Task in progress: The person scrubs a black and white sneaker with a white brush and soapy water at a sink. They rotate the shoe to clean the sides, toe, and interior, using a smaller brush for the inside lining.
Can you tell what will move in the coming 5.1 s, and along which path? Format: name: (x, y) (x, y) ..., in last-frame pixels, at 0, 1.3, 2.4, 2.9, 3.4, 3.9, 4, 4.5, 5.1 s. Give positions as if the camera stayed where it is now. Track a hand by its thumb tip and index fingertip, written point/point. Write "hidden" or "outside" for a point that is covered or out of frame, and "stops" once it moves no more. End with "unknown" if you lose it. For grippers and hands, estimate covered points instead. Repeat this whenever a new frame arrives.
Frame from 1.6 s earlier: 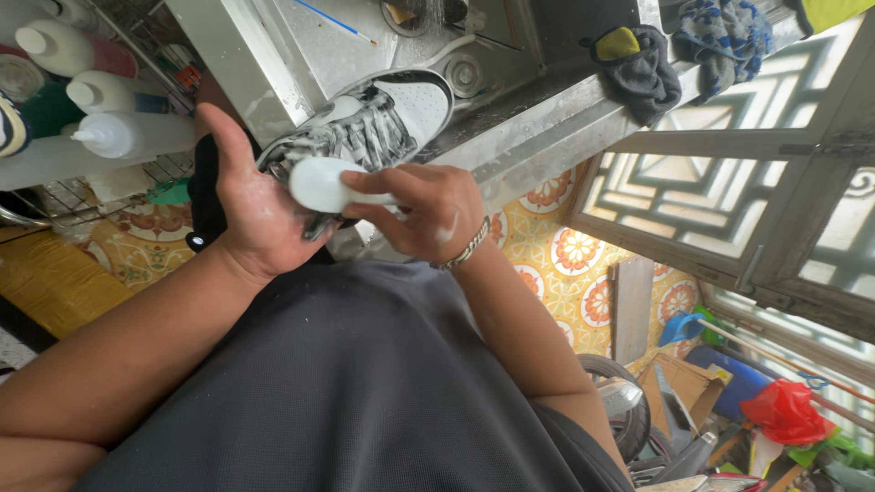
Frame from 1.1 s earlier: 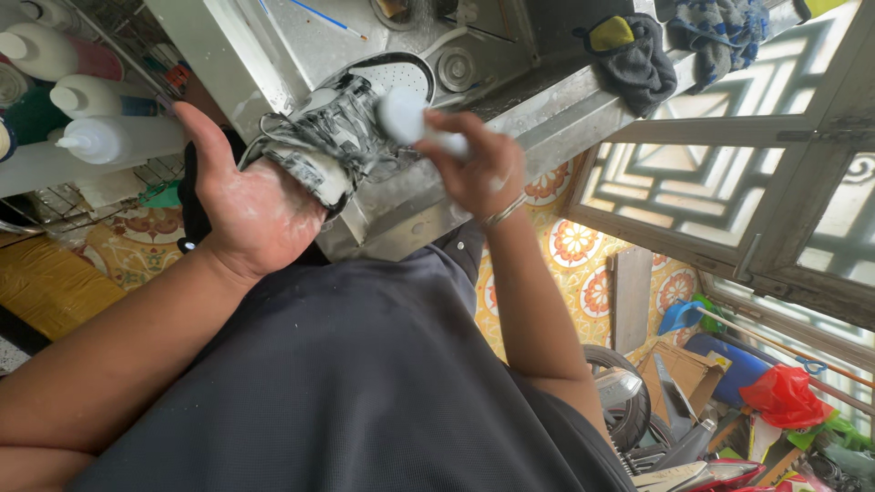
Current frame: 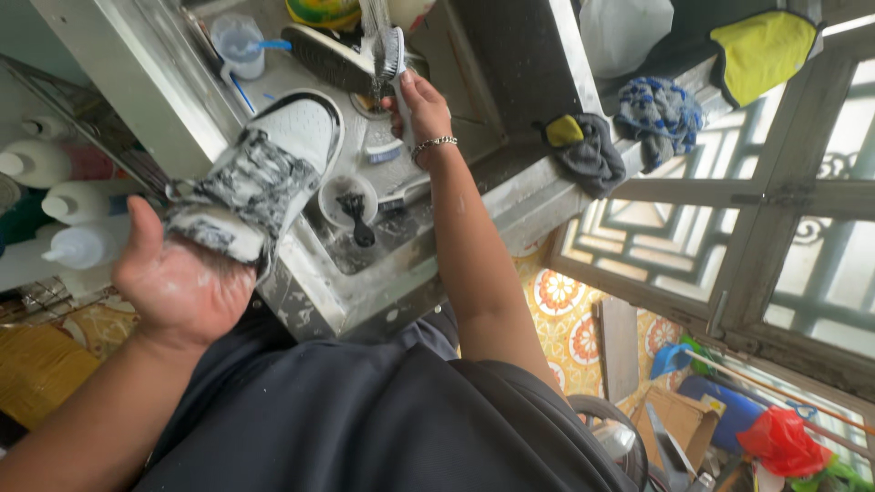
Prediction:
black and white sneaker: (262, 175) (357, 92) (397, 54) (422, 54) (425, 83) (366, 89) (339, 83) (346, 89) (329, 99)
white scrub brush: (398, 75) hidden hidden hidden hidden (427, 119) (427, 119) (427, 119) hidden
black handled brush: (358, 219) (358, 219) (358, 219) (358, 219) (358, 219) (353, 206) (350, 216) (338, 204) (378, 227)
left hand: (128, 191)/(233, 153) (327, 100)/(353, 91) (362, 58)/(377, 55) (367, 27)/(355, 74) (393, 55)/(417, 80) (302, 45)/(353, 52) (300, 48)/(324, 55) (272, 34)/(335, 39) (266, 72)/(345, 67)
right hand: (404, 74)/(392, 73) (399, 85)/(357, 88) (434, 66)/(390, 61) (431, 41)/(433, 51) (481, 64)/(458, 60) (352, 224)/(373, 202) (355, 231)/(366, 205) (353, 209)/(354, 203) (424, 238)/(421, 209)

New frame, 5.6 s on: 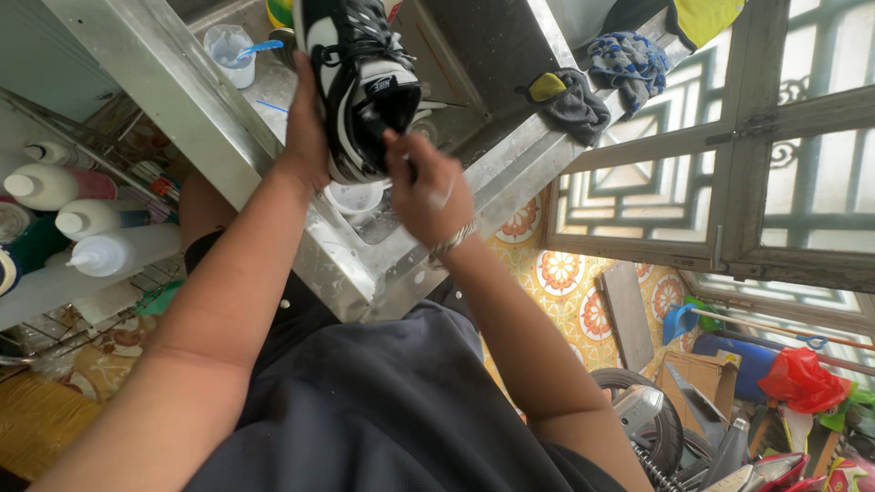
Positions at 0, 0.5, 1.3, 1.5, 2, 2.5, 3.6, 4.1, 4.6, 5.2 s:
black and white sneaker: (355, 79) (388, 105) (394, 117) (372, 105) (392, 114) (401, 125) (390, 118) (412, 131) (416, 148) (419, 149)
black handled brush: (390, 141) (429, 160) (449, 167) (405, 166) (426, 188) (457, 180) (434, 185) (440, 196) (441, 214) (426, 216)
left hand: (305, 58)/(373, 63) (337, 66)/(378, 82) (342, 77)/(385, 86) (327, 64)/(375, 77) (339, 69)/(388, 83) (356, 85)/(393, 99) (344, 76)/(388, 94) (389, 100)/(406, 124) (397, 109)/(417, 132) (398, 109)/(416, 131)
right hand: (396, 142)/(402, 147) (418, 151)/(419, 153) (427, 154)/(426, 152) (413, 170)/(412, 166) (409, 175)/(410, 169) (431, 166)/(432, 168) (433, 186)/(430, 181) (441, 211)/(442, 206) (449, 221)/(444, 203) (434, 225)/(433, 210)

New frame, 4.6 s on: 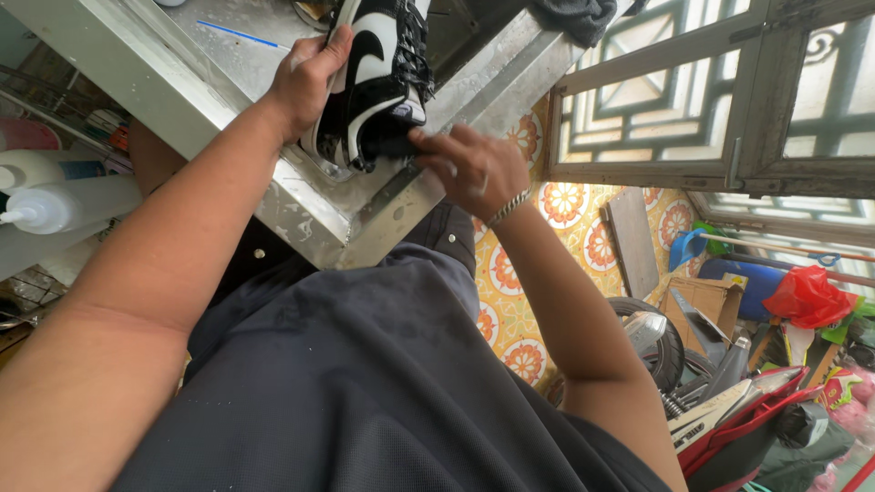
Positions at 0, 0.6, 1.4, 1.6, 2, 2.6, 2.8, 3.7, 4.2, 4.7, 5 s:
black and white sneaker: (375, 75) (377, 76) (381, 82) (382, 83) (386, 87) (391, 87) (396, 92) (394, 91) (393, 93) stops
black handled brush: (399, 144) (382, 148) (421, 118) (407, 133) (427, 121) (434, 128) (404, 162) (387, 179) (416, 148) (428, 124) (431, 122)
left hand: (342, 26)/(374, 57) (344, 25)/(373, 55) (352, 31)/(380, 66) (351, 31)/(380, 66) (353, 33)/(379, 68) (358, 39)/(378, 71) (360, 50)/(372, 77) (357, 55)/(377, 73) (357, 55)/(378, 77) (361, 39)/(387, 65) (364, 38)/(388, 75)
right hand: (421, 159)/(413, 138) (405, 165)/(402, 148) (431, 133)/(427, 125) (429, 142)/(419, 131) (439, 135)/(429, 123) (437, 145)/(433, 130) (418, 177)/(416, 158) (403, 182)/(397, 183) (418, 133)/(420, 141) (432, 139)/(437, 126) (434, 130)/(434, 120)

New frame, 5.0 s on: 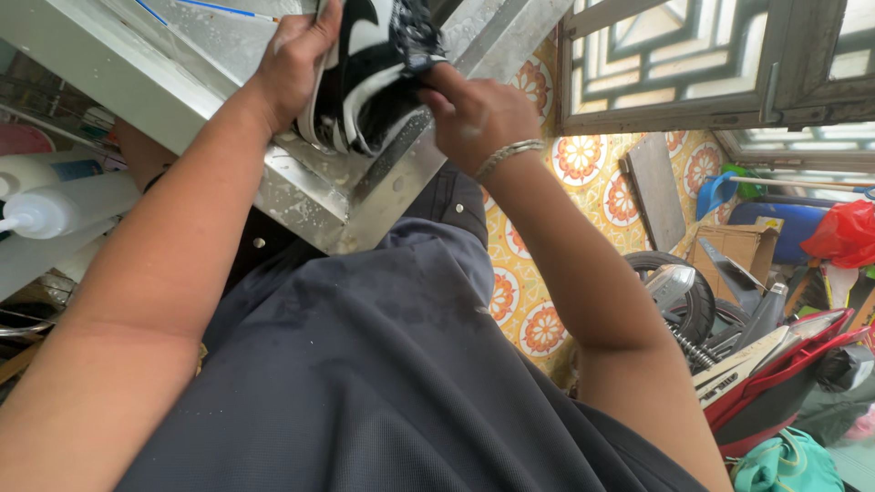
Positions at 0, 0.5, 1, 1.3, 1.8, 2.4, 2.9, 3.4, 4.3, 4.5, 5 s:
black handled brush: (417, 90) (376, 132) (417, 101) (429, 97) (391, 98) (432, 99) (391, 141) (422, 117) (426, 111) (412, 136) (415, 88)
left hand: (332, 1)/(366, 42) outside/(365, 30) (340, 5)/(370, 49) (335, 0)/(369, 42) outside/(370, 40) outside/(367, 38) (337, 11)/(364, 28) (346, 35)/(360, 40) (340, 15)/(371, 31) (324, 2)/(359, 29) outside/(330, 4)
right hand: (421, 99)/(420, 88) (396, 150)/(389, 133) (422, 116)/(419, 102) (430, 117)/(426, 103) (408, 134)/(404, 114) (436, 112)/(431, 90) (422, 156)/(414, 135) (432, 142)/(425, 121) (404, 106)/(405, 103) (399, 125)/(403, 107) (385, 85)/(389, 75)

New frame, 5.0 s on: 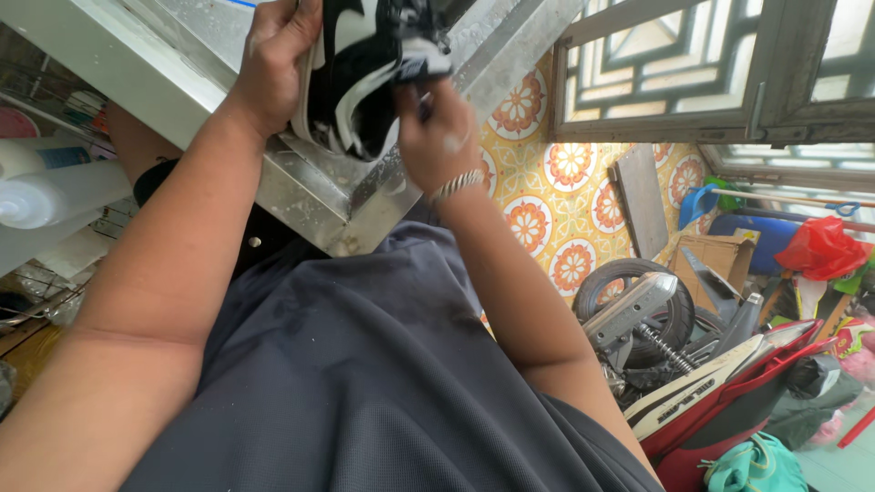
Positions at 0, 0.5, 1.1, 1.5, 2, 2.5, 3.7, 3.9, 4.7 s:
black and white sneaker: (366, 68) (320, 39) outside outside outside outside outside (312, 1) (283, 2)
black handled brush: (422, 101) (355, 123) (306, 106) (304, 93) (318, 11) (362, 61) (327, 80) (371, 70) (341, 89)
left hand: outside/(342, 17) outside outside outside outside outside outside outside outside
right hand: (393, 98)/(397, 88) (381, 130)/(376, 105) (332, 109)/(322, 99) (324, 100)/(310, 85) (360, 66)/(346, 34) (335, 53)/(342, 53) (337, 84)/(339, 73) (350, 61)/(352, 51) (355, 94)/(355, 86)

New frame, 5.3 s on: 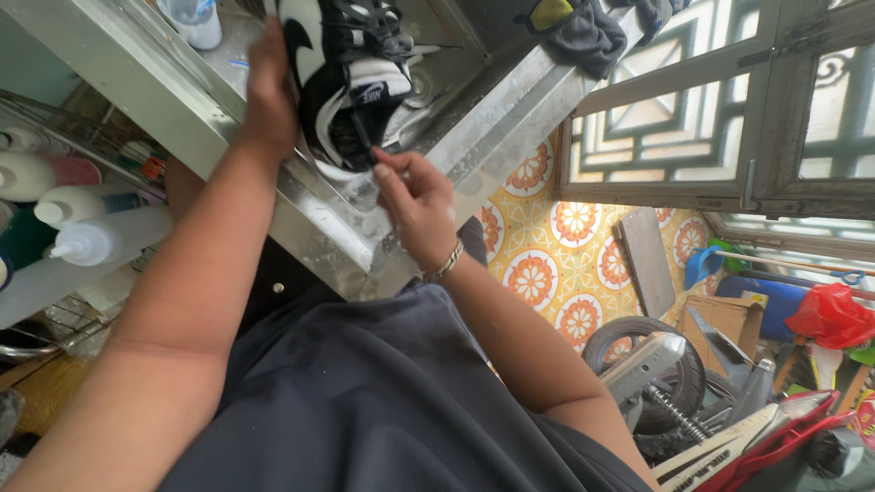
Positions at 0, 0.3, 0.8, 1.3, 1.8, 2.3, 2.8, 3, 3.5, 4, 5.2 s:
black and white sneaker: (342, 75) (339, 70) (373, 91) (354, 73) (381, 87) (362, 82) (367, 84) (368, 100) (354, 255) (348, 255) (353, 260)
black handled brush: (369, 144) (370, 144) (428, 138) (388, 148) (411, 131) (403, 142) (415, 152) (407, 154) (374, 249) (378, 251) (360, 275)
left hand: (273, 28)/(318, 35) (274, 18)/(328, 29) (308, 29)/(357, 46) (296, 25)/(336, 51) (323, 41)/(369, 58) (303, 31)/(358, 39) (302, 27)/(346, 54) (317, 38)/(358, 64) (328, 187)/(341, 170) (329, 286)/(320, 217) (334, 285)/(327, 226)
right hand: (385, 158)/(381, 152) (388, 156)/(388, 150) (405, 135)/(407, 133) (403, 153)/(408, 150) (393, 124)/(396, 117) (392, 132)/(395, 125) (405, 147)/(409, 142) (417, 177)/(416, 169) (411, 259)/(412, 257) (416, 259)/(389, 251) (403, 268)/(378, 259)

